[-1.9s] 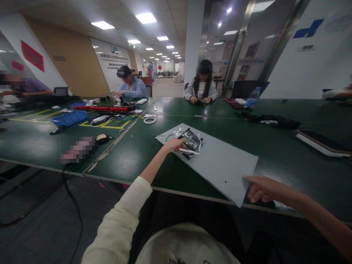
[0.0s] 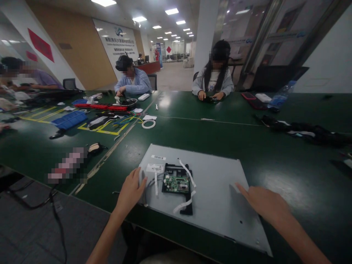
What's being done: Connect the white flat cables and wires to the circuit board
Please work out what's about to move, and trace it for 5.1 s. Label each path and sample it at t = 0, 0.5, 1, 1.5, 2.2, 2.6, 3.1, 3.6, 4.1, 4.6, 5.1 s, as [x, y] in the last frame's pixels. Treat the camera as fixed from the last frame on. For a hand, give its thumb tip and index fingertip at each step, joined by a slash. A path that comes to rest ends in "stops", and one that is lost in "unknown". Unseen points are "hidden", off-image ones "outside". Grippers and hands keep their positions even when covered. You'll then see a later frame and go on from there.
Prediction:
grey flat display panel: [197, 191] [188, 188] [186, 193] [184, 200] stops
green circuit board in black frame with wires: [177, 180] [173, 183] [172, 190] [172, 197] [171, 195] [171, 195] [173, 193] [173, 194] [171, 194] [170, 193] [175, 194]
long white flat cable: [185, 203] [175, 210] [172, 230] [169, 262] outside outside outside outside outside [170, 260] [216, 245]
curved white flat cable: [188, 172] [181, 175] [178, 187] [178, 202] [176, 204] [176, 204] [176, 204] [176, 204] [176, 204] [176, 204] [181, 201]
short white flat cable: [156, 183] [148, 189] [148, 201] [147, 207] [148, 196] hidden hidden hidden hidden hidden hidden
left hand: [145, 177]/[143, 169] [143, 187]/[140, 174] [141, 200]/[138, 184] [144, 208]/[136, 188] [151, 207]/[143, 186] [168, 213]/[169, 191] [171, 206]/[171, 190] [169, 207]/[169, 192] [166, 206]/[167, 192] [166, 206]/[167, 192] [171, 209]/[172, 191]

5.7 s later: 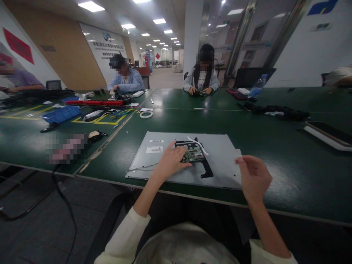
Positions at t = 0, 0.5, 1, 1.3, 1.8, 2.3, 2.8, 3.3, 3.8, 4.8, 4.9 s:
long white flat cable: [240, 156] [232, 159] [227, 159] [225, 159] [224, 156] [217, 153] [209, 150] [209, 149] [211, 144] [207, 147] [207, 147]
left hand: [191, 165]/[188, 153] [195, 166]/[193, 153] [190, 166]/[192, 159] [193, 165]/[199, 158] [189, 163]/[193, 157] [192, 163]/[194, 157] [192, 163]/[194, 156] [193, 162]/[196, 156] [191, 140]/[195, 135] [191, 145]/[196, 141] [191, 145]/[196, 141]
right hand: [239, 159]/[240, 158] [230, 160]/[231, 158] [228, 161]/[228, 152] [227, 164]/[219, 155] [224, 164]/[219, 158] [216, 165]/[215, 158] [213, 158]/[210, 159] [214, 157]/[212, 158] [215, 153]/[213, 152] [214, 156]/[209, 154] [214, 156]/[208, 155]

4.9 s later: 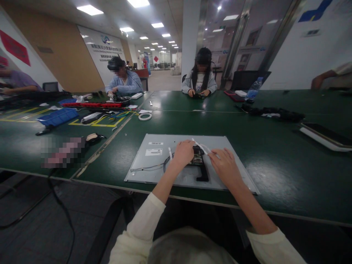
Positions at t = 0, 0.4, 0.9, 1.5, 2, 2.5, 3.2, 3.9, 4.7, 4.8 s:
left hand: [191, 147]/[195, 144] [190, 148]/[195, 144] [191, 150]/[193, 146] [192, 150]/[193, 144] [191, 152]/[197, 147] [191, 152]/[199, 148] [193, 155]/[203, 151] [194, 154]/[203, 148] [192, 153]/[197, 148] [192, 153]/[197, 148]
right hand: [214, 158]/[208, 157] [212, 160]/[207, 158] [210, 161]/[206, 160] [211, 158]/[206, 156] [211, 160]/[208, 158] [209, 161]/[206, 161] [211, 161]/[206, 154] [208, 163]/[203, 155] [207, 162]/[202, 152] [207, 162]/[202, 152]

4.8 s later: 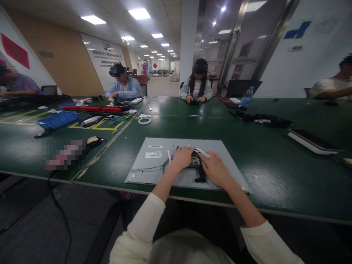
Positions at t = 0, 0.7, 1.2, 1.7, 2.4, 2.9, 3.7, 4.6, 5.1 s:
long white flat cable: [203, 153] [205, 159] [208, 158] [202, 168] [203, 173] [203, 173] [196, 175] [201, 174] [201, 174]
short white flat cable: [169, 156] [169, 156] [169, 156] [169, 156] [169, 156] [169, 156] [169, 156] [163, 161] [168, 158]
left hand: [190, 155]/[195, 150] [189, 154]/[192, 151] [189, 153]/[192, 149] [198, 163]/[195, 169] [197, 171]/[194, 175] [196, 170]/[193, 175] [184, 172]/[180, 176] [161, 165]/[161, 159] [164, 151]/[165, 145]
right hand: [204, 163]/[199, 154] [206, 168]/[201, 161] [213, 167]/[206, 164] [208, 169]/[204, 166] [208, 169]/[208, 169] [209, 168]/[207, 163] [213, 171]/[212, 162] [172, 161]/[171, 161] [174, 162]/[170, 159]

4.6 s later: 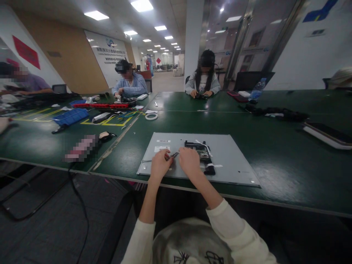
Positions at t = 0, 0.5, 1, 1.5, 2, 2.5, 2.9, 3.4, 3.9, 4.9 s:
grey flat display panel: [195, 158] [195, 158] [195, 158] [195, 158] [195, 158] [195, 158] [195, 158] [195, 158] [195, 158] [228, 143]
green circuit board in black frame with wires: [199, 153] [199, 153] [199, 153] [199, 153] [199, 153] [199, 153] [199, 153] [198, 152] [198, 151] [223, 137]
curved white flat cable: [205, 146] [205, 146] [205, 146] [205, 146] [205, 146] [205, 146] [205, 146] [205, 146] [205, 146] [234, 137]
short white flat cable: [172, 155] [177, 152] [179, 150] [180, 148] [181, 151] [181, 153] [181, 154] [181, 151] [181, 151] [209, 130]
left hand: [171, 157]/[171, 153] [174, 144]/[174, 139] [176, 146]/[178, 143] [180, 140]/[180, 140] [181, 145]/[182, 144] [181, 147]/[182, 147] [181, 149]/[182, 148] [175, 141]/[177, 141] [167, 133]/[169, 133] [169, 135]/[171, 135]
right hand: [182, 154]/[181, 154] [184, 155]/[180, 152] [186, 156]/[182, 153] [183, 160]/[180, 161] [183, 163]/[180, 162] [181, 165]/[180, 167] [181, 167]/[181, 169] [190, 182]/[183, 166] [194, 178]/[189, 162] [206, 143]/[211, 137]

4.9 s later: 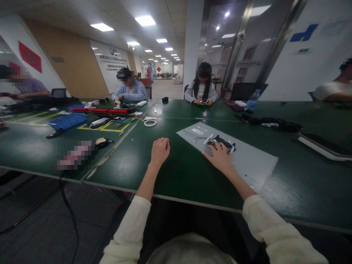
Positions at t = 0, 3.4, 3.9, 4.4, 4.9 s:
grey flat display panel: [227, 153] [295, 166] stops
green circuit board in black frame with wires: [221, 146] [280, 154] [256, 151] [232, 148] [207, 145]
long white flat cable: hidden [273, 164] [256, 162] [236, 159] [213, 157]
curved white flat cable: [232, 147] hidden hidden hidden [217, 140]
short white flat cable: [208, 139] hidden hidden hidden [194, 141]
left hand: [168, 143]/[170, 143] [177, 153]/[178, 155] [177, 154]/[179, 156] [177, 154]/[179, 156] [176, 149]/[179, 147]
right hand: [205, 152]/[209, 146] [294, 157]/[307, 155] unknown

